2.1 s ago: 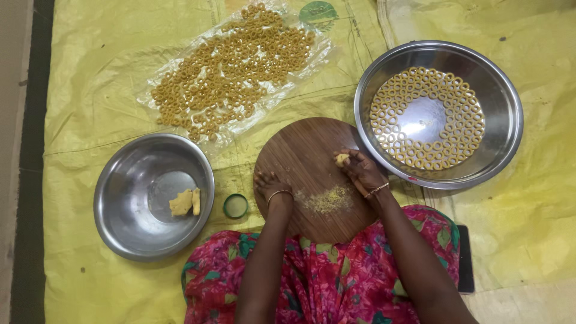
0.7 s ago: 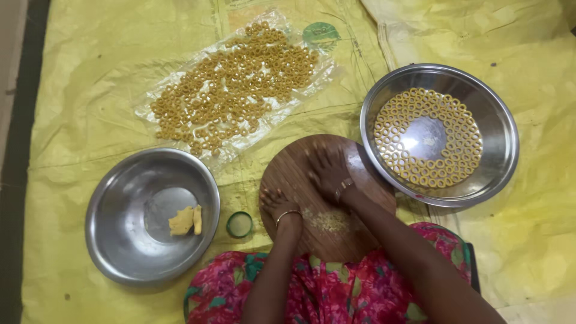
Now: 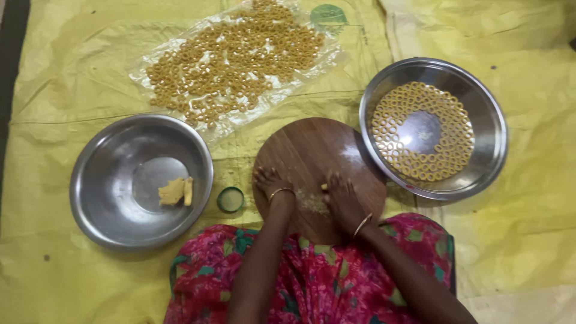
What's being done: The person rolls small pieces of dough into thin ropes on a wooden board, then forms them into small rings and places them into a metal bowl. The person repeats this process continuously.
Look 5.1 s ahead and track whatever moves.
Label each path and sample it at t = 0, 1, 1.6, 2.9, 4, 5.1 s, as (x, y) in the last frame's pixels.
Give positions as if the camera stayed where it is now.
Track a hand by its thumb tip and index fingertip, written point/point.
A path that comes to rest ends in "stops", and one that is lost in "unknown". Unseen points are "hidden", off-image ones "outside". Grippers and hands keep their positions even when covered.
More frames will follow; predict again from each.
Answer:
small yellow dough piece: (327, 187) (334, 183) hidden (323, 175) (324, 176) (320, 173)
right hand: (325, 200)/(326, 180) (326, 207)/(325, 182) (299, 146)/(306, 122) (323, 192)/(324, 169) (337, 193)/(339, 168) (310, 185)/(304, 172)

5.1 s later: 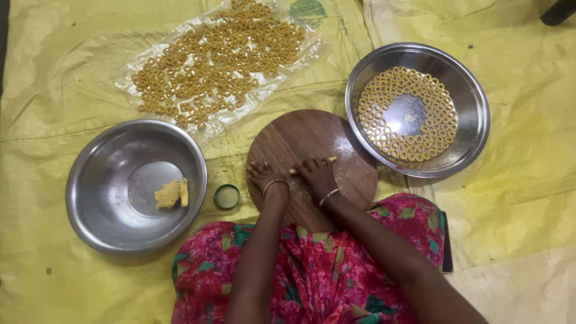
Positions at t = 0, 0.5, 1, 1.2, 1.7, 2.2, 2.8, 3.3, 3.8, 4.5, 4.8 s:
small yellow dough piece: (312, 166) (321, 165) (320, 167) (319, 168) (318, 171) (323, 165) (330, 157) (332, 165) (335, 172) (321, 171) (315, 171)
right hand: (304, 178)/(296, 167) (324, 177)/(323, 162) (290, 123)/(292, 101) (297, 139)/(299, 117) (323, 181)/(320, 159) (294, 156)/(292, 134) (336, 155)/(334, 148) (308, 131)/(313, 109) (324, 201)/(323, 175) (302, 178)/(308, 150) (325, 177)/(316, 168)

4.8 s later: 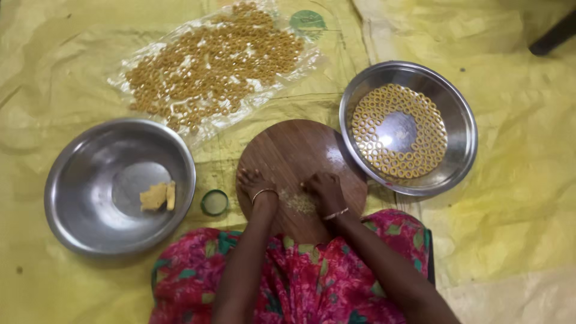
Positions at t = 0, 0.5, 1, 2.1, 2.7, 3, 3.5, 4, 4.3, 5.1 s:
small yellow dough piece: (304, 185) (312, 175) hidden (310, 185) (320, 178) (319, 180) (317, 184) hidden hidden (316, 180)
right hand: (314, 192)/(305, 183) (309, 188)/(317, 165) (293, 159)/(300, 136) (295, 203)/(291, 184) (325, 196)/(324, 179) (298, 148)/(304, 125) (303, 212)/(312, 183) (285, 146)/(293, 122) (294, 199)/(297, 173) (330, 179)/(326, 171)

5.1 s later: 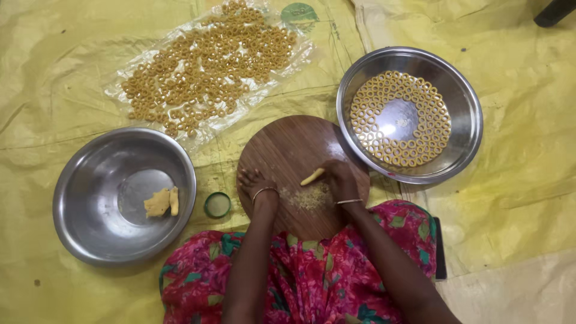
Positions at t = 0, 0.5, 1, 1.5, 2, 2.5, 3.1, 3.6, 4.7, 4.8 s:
left hand: (271, 181)/(253, 168) (266, 175)/(252, 164) (267, 181)/(251, 166) (266, 176)/(250, 167) (289, 183)/(276, 169) (328, 152)/(320, 129) (338, 201)/(320, 171) (332, 158)/(317, 133) (342, 193)/(322, 161) (342, 193)/(321, 161)
right hand: (328, 175)/(323, 166) (320, 185)/(311, 172) (333, 187)/(327, 166) (318, 160)/(322, 148) (345, 151)/(337, 150) (358, 142)/(346, 139) (357, 145)/(345, 144) (357, 145)/(346, 142) (351, 147)/(340, 148) (349, 145)/(339, 146)

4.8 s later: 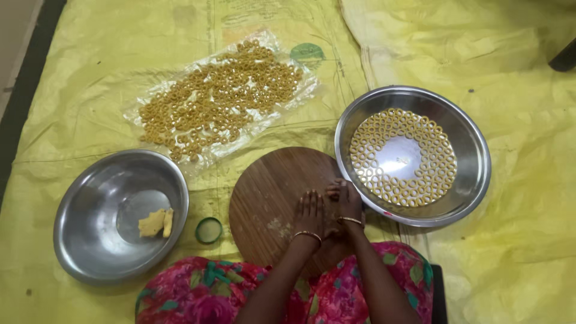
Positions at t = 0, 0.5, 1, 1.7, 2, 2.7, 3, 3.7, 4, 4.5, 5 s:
small yellow dough piece: (316, 205) (316, 205) (314, 199) hidden hidden hidden (304, 188) hidden hidden hidden hidden
left hand: (336, 229)/(317, 194) (276, 234)/(263, 200) (270, 210)/(261, 194) (271, 208)/(261, 196) (269, 213)/(261, 196) (271, 219)/(258, 196) (270, 231)/(258, 193) (269, 213)/(260, 195) (273, 207)/(262, 196) (276, 205)/(262, 194) (271, 210)/(260, 195)
right hand: (344, 181)/(335, 181) (336, 191)/(332, 189) (303, 226)/(313, 200) (294, 201)/(301, 177) (294, 211)/(298, 187) (283, 215)/(286, 190) (306, 193)/(307, 188) (307, 212)/(315, 191) (294, 173)/(300, 150) (296, 227)/(307, 202) (286, 175)/(294, 149)

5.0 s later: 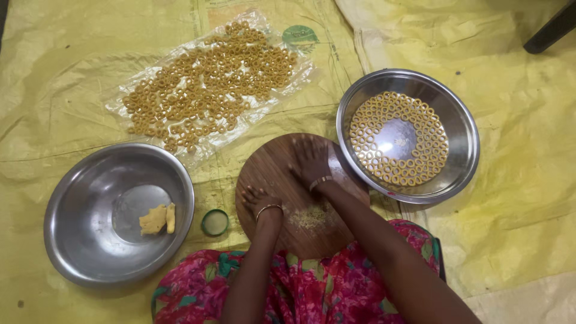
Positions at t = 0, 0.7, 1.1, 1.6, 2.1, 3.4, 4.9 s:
right hand: (288, 166)/(294, 140) (299, 218)/(297, 193) (275, 159)/(283, 135) (298, 215)/(290, 202) (319, 203)/(316, 191) (290, 198)/(288, 174) (305, 194)/(310, 173)

